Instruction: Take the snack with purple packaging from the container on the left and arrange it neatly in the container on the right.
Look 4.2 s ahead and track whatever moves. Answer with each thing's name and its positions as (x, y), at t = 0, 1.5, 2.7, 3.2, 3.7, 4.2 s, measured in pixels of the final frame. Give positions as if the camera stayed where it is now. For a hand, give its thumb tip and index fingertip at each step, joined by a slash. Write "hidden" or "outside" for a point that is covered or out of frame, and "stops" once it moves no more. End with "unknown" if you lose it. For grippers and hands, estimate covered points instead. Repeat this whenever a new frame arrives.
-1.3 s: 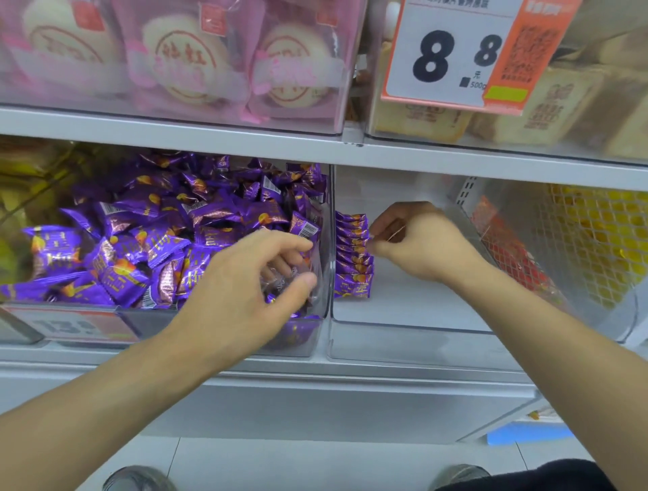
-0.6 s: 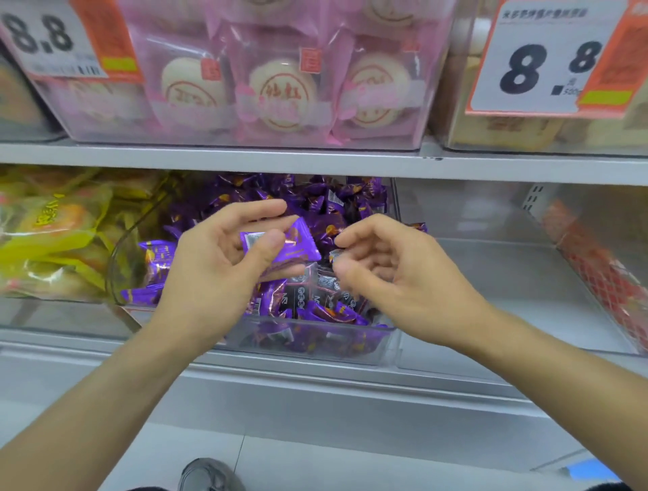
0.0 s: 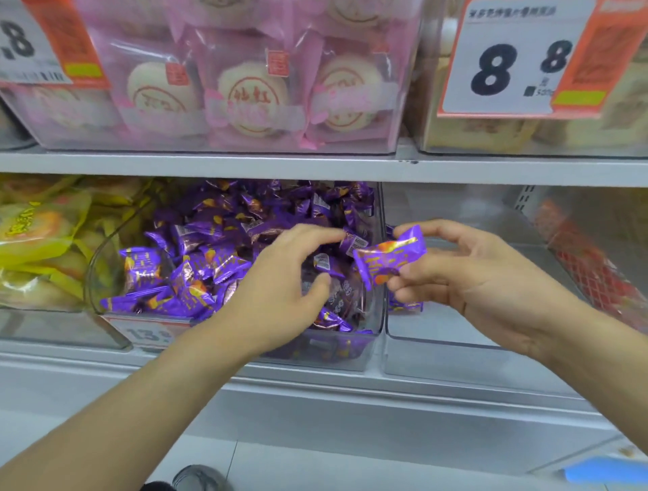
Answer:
purple snack packet: (390, 257) (416, 269) (448, 267) (414, 319) (411, 320) (407, 321)
purple snack packet: hidden (362, 266) (467, 277) (418, 310) (418, 309) (409, 308)
left hand: (328, 274)/(342, 228) (359, 250)/(357, 245) (408, 322)/(390, 247) (406, 347)/(386, 252) stops
right hand: (401, 279)/(391, 244) (427, 284)/(409, 264) (442, 297)/(442, 259) (416, 331)/(398, 300) (403, 329)/(415, 292) (417, 328)/(430, 304)

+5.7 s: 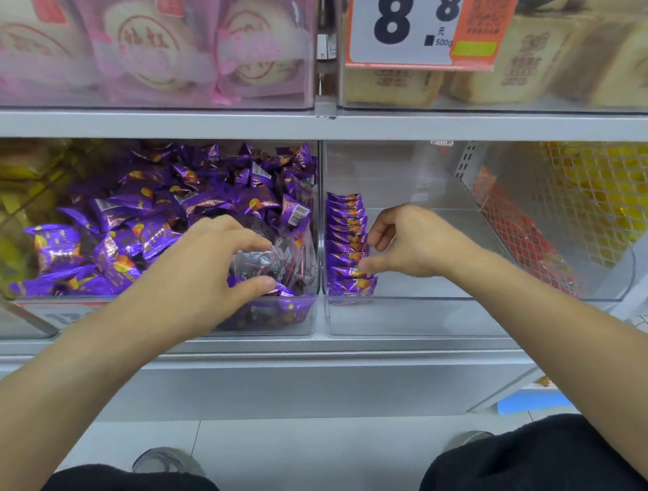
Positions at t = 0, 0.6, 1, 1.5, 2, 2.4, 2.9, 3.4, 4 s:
purple snack packet: hidden (166, 258) (149, 248) (216, 273) (298, 254) (296, 252) (287, 241) (295, 257) (298, 235)
purple snack packet: hidden hidden (232, 284) (272, 242) (330, 235) (340, 242) (333, 232) (309, 236) (307, 227)
left hand: (277, 283)/(276, 244) (194, 275)/(202, 238) (154, 249)/(162, 212) (195, 272)/(198, 209) (294, 255)/(308, 260) (286, 241)/(312, 251) (287, 249)/(301, 241) (316, 238)/(316, 243) (322, 253)/(317, 224)
right hand: (357, 269)/(373, 249) (245, 261)/(244, 257) (232, 284)/(223, 270) (273, 221)/(273, 222) (316, 275)/(316, 242) (308, 278)/(330, 248) (318, 273)/(319, 234) (315, 284)/(328, 218) (315, 280)/(315, 227)

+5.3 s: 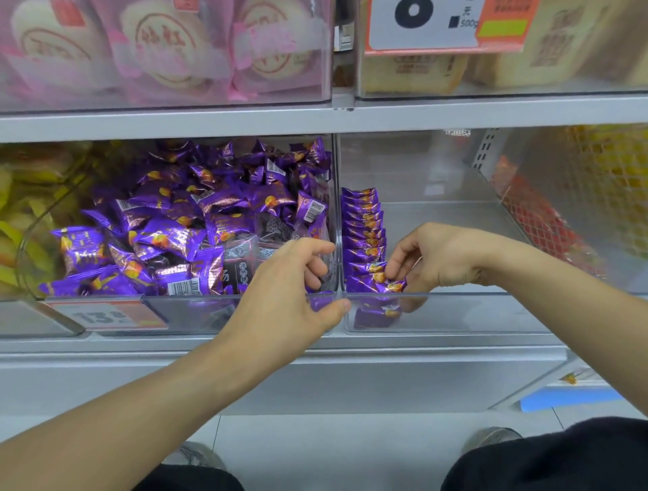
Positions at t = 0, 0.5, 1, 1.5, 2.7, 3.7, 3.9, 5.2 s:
purple snack packet: (385, 289) (371, 303) (371, 297) (372, 303) hidden hidden (373, 284) (373, 284)
purple snack packet: (167, 238) (167, 238) (167, 238) (167, 238) (153, 243) (192, 214) (247, 239) (331, 263)
purple snack packet: (209, 270) (209, 270) (209, 270) (209, 270) (205, 259) (262, 215) (319, 213) (361, 255)
left hand: (351, 301)/(339, 244) (359, 298)/(342, 246) (356, 298)/(341, 246) (354, 298)/(341, 247) (183, 265)/(168, 243) (186, 216)/(210, 223) (242, 252)/(254, 246) (331, 251)/(344, 245)
right hand: (402, 316)/(392, 283) (389, 312)/(393, 289) (381, 285)/(397, 286) (378, 306)/(394, 291) (201, 266)/(224, 249) (273, 205)/(262, 192) (334, 215)/(323, 195) (371, 283)/(374, 249)

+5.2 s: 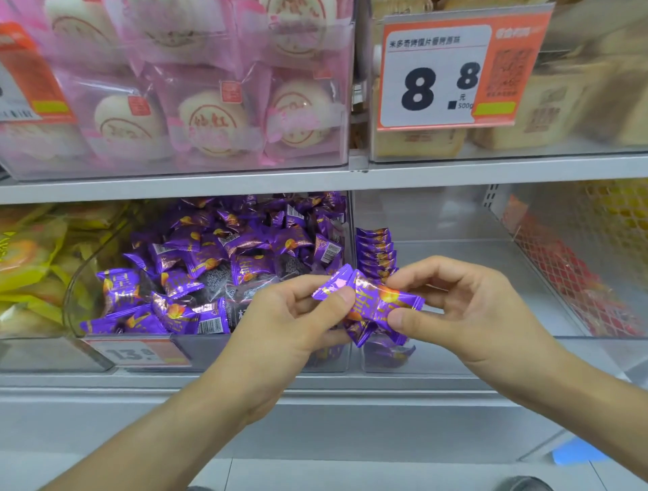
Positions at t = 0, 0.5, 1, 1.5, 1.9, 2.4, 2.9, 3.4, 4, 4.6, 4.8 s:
purple snack packet: (349, 309) (356, 312) (360, 318) (373, 333) (379, 325) (433, 280) (414, 241) (410, 236) stops
purple snack packet: (377, 301) (392, 291) (407, 283) (383, 320) (379, 311) (416, 265) (410, 247) (412, 247) (408, 246) stops
left hand: (348, 296)/(360, 289) (351, 306)/(364, 292) (347, 300)/(368, 305) (356, 298)/(376, 310) (366, 291)/(380, 283) (380, 321)/(360, 267) (374, 326)/(354, 269) stops
right hand: (387, 327)/(389, 294) (391, 305)/(383, 289) (414, 275)/(406, 256) (390, 311)/(373, 295) (383, 337)/(373, 299) (420, 299)/(416, 271) (418, 257)/(415, 229) (407, 249)/(426, 227) (421, 258)/(427, 242) (405, 251)/(422, 233) (402, 251)/(420, 233)

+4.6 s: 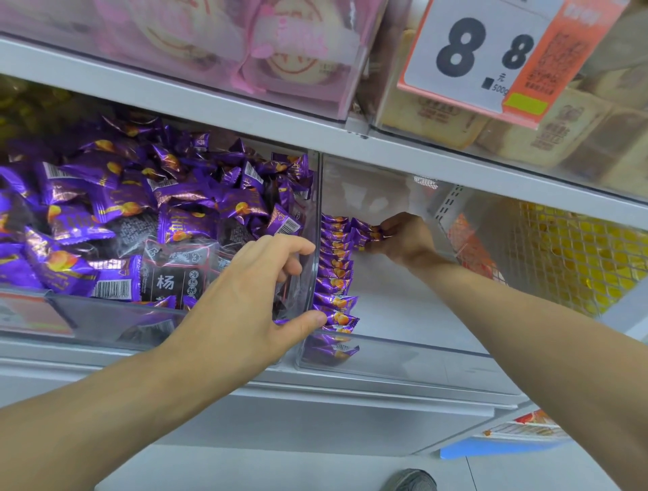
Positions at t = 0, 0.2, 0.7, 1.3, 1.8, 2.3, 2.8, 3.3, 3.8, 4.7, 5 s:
purple snack packet: (188, 225) (188, 225) (188, 225) (188, 225) (178, 222) (268, 260) (295, 289) (290, 258) (290, 262) (347, 253) (403, 246)
purple snack packet: hidden hidden hidden (227, 201) (269, 264) (351, 247) (329, 265) (344, 258) (318, 251) (362, 256) (389, 244)
left hand: (325, 320)/(317, 253) (326, 320)/(316, 255) (291, 259)/(288, 225) (189, 247)/(175, 196) (180, 227)/(173, 205) (276, 286)/(283, 271) (301, 244)/(310, 249) (311, 259)/(308, 227) (282, 242)/(299, 235) (345, 256)/(340, 226) (347, 344)/(324, 243)
right hand: (361, 246)/(380, 231) (358, 245)/(379, 231) (365, 221)/(370, 215) (237, 218)/(227, 195) (278, 284)/(263, 270) (346, 251)/(349, 243) (343, 275)/(344, 243) (353, 295)/(350, 271) (348, 294)/(356, 275) (329, 290)/(340, 243) (389, 268)/(394, 238)

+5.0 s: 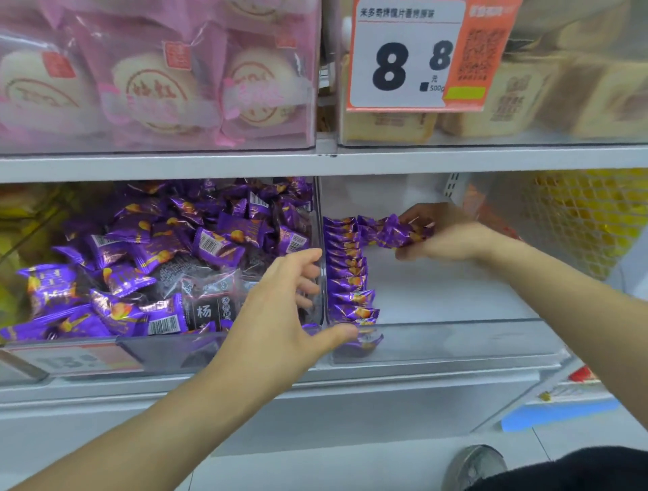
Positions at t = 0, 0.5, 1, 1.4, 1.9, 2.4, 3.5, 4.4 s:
purple snack packet: (407, 233) (380, 239) (379, 238) (378, 238) (376, 239) hidden hidden hidden
purple snack packet: (393, 234) (381, 249) (378, 248) (378, 249) (377, 253) hidden hidden hidden
purple snack packet: hidden hidden hidden hidden hidden hidden (239, 284) (296, 275)
purple snack packet: (218, 248) (218, 248) (218, 248) (218, 248) (218, 248) (218, 248) (303, 276) (333, 280)
left hand: (363, 333)/(327, 249) (353, 330)/(329, 253) (353, 329)/(329, 250) (352, 328)/(328, 251) (350, 327)/(326, 248) (204, 299)/(189, 266) (214, 257)/(236, 277) (305, 266)/(314, 260)
right hand: (397, 256)/(397, 227) (385, 263)/(389, 233) (371, 259)/(397, 231) (367, 251)/(396, 232) (374, 249)/(396, 234) (249, 271)/(242, 260) (306, 279)/(294, 267) (340, 300)/(348, 250)

